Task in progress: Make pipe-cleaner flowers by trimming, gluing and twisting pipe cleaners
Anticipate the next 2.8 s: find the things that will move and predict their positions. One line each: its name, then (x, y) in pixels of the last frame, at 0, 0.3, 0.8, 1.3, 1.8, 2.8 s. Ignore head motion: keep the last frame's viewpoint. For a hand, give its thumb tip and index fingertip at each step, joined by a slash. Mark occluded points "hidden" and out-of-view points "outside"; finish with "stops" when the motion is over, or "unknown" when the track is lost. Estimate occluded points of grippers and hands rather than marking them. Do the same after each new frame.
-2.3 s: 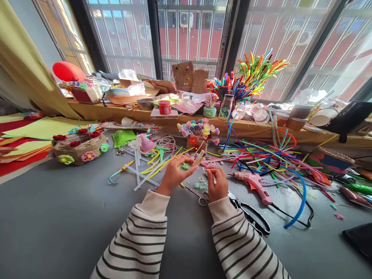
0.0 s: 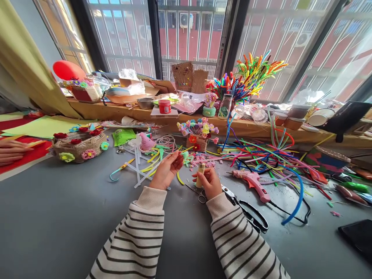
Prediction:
cream lighter: (201, 174) (199, 176) (199, 169) (196, 172) (198, 170) (197, 167)
green pipe-cleaner flower: (185, 156) (186, 154) (188, 153) (187, 154) (189, 158) (192, 160)
left hand: (179, 154)/(180, 154) (178, 156)/(180, 154) (181, 158)/(180, 153) (181, 158)/(181, 154) (183, 159)/(183, 156) (187, 160)/(183, 155)
right hand: (198, 173)/(201, 174) (198, 172)/(200, 175) (201, 164)/(195, 167) (199, 159)/(193, 175) (201, 158)/(198, 175) (201, 159)/(198, 175)

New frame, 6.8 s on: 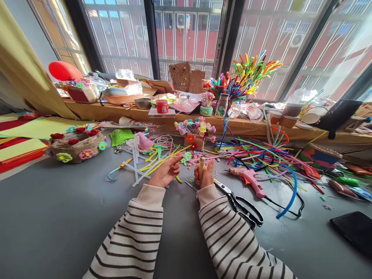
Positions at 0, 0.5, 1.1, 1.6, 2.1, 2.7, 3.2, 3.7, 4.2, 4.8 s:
cream lighter: (202, 167) (195, 164) (184, 171) (182, 180) stops
green pipe-cleaner flower: (187, 156) (181, 155) (184, 157) (185, 156) (190, 155) (192, 155) (192, 151) (193, 155) (196, 166) (195, 168)
left hand: (181, 158)/(181, 155) (176, 156)/(175, 157) (177, 156)/(178, 152) (179, 156)/(178, 152) (187, 162)/(190, 162) (188, 163)/(193, 163) (191, 163)/(190, 161) (191, 165)/(190, 163) (195, 169)/(195, 167) (195, 173)/(198, 167)
right hand: (213, 159)/(198, 170) (193, 170)/(194, 164) (186, 171)/(186, 169) (185, 171)/(184, 175) (188, 167)/(183, 173) (185, 171)/(187, 173) (186, 170)/(188, 170) (189, 169)/(188, 170) (193, 168)/(191, 168) (196, 169)/(193, 168)

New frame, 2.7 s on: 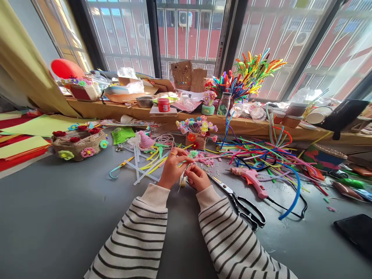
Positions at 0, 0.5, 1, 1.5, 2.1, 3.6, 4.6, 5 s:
green pipe-cleaner flower: (194, 154) (194, 151) (195, 155) (197, 165) (196, 168) (186, 154) (194, 116) (192, 116)
left hand: (189, 162)/(194, 162) (192, 162)/(192, 160) (193, 164)/(192, 162) (196, 169)/(197, 166) (197, 172)/(200, 166) (189, 160)/(187, 158) (195, 119)/(194, 120) (195, 119)/(194, 120)
right hand: (186, 170)/(189, 172) (188, 169)/(190, 169) (190, 168)/(189, 169) (194, 167)/(192, 167) (197, 168)/(195, 167) (186, 169)/(186, 172) (189, 164)/(183, 172) (188, 164)/(183, 172)

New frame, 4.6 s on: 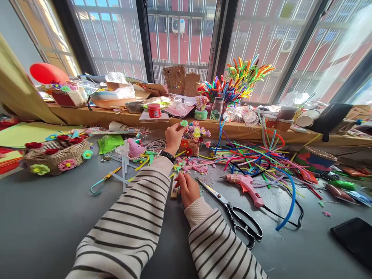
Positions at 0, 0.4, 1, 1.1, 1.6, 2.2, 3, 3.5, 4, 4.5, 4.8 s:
green pipe-cleaner flower: (184, 123) (183, 123) (187, 123) (188, 124) (190, 128) (187, 131) stops
left hand: (187, 125)/(186, 126) (187, 125)/(186, 126) (191, 125)/(191, 129) (192, 126)/(192, 129) (192, 130)/(191, 134) (188, 136)/(187, 138) (180, 142)/(181, 138) (176, 157)/(175, 163) (179, 162)/(179, 165) (182, 164)/(182, 167) (182, 164)/(183, 168)
right hand: (180, 174)/(175, 182) (180, 174)/(175, 183) (178, 175)/(174, 184) (178, 175)/(173, 184) (178, 176)/(174, 188) (178, 176)/(174, 186) (181, 176)/(179, 186) (197, 173)/(192, 170) (242, 169)/(240, 167) (246, 165)/(243, 165) (247, 159)/(245, 160)

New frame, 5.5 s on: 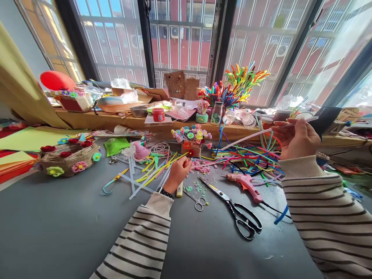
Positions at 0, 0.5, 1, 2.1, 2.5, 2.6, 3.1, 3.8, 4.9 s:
light pink pipe cleaner: (269, 131) (236, 150) (212, 141) (207, 140) (192, 131) (193, 130) (192, 129) (233, 142) (229, 148)
light pink pipe cleaner: hidden hidden hidden hidden hidden hidden hidden (222, 160) (229, 155)
left hand: (191, 162)/(187, 168) (198, 165)/(205, 168) (197, 163)/(199, 166) (192, 159)/(196, 162) (187, 154)/(191, 162) (188, 155)/(191, 162) (190, 155)/(192, 162) (218, 156)/(219, 160) (211, 155)/(211, 156)
right hand: (300, 121)/(289, 121) (266, 137)/(260, 137) (230, 150)/(228, 149) (226, 159)/(224, 161) (227, 146)/(227, 145) (228, 148)/(228, 147) (222, 161)/(222, 161) (225, 157)/(223, 157) (235, 159)/(231, 155)

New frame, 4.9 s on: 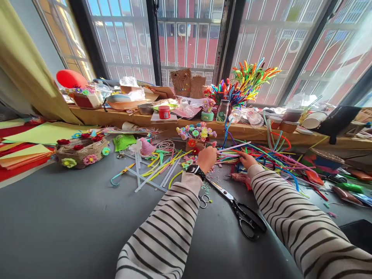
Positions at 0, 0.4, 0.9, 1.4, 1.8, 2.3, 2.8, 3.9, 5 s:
light pink pipe cleaner: (234, 146) (223, 143) (200, 118) (218, 160) (209, 151) (195, 136) (201, 131) (192, 138) (198, 135)
light pink pipe cleaner: (234, 154) (227, 152) (231, 132) (238, 170) (242, 174) (211, 181) (204, 186) (198, 178) (196, 179)
left hand: (216, 153)/(216, 154) (198, 147)/(199, 149) (183, 151)/(186, 155) (191, 178)/(188, 183) (190, 173)/(190, 178) (191, 164)/(191, 166) (194, 167)/(194, 160) (190, 164)/(189, 164) (191, 162)/(192, 171)
right hand: (240, 158)/(236, 154) (246, 159)/(239, 154) (248, 161)/(247, 153) (246, 169)/(240, 168) (250, 175)/(247, 167) (219, 180)/(215, 180) (211, 184)/(206, 185) (205, 188)/(202, 196) (199, 194)/(199, 193)

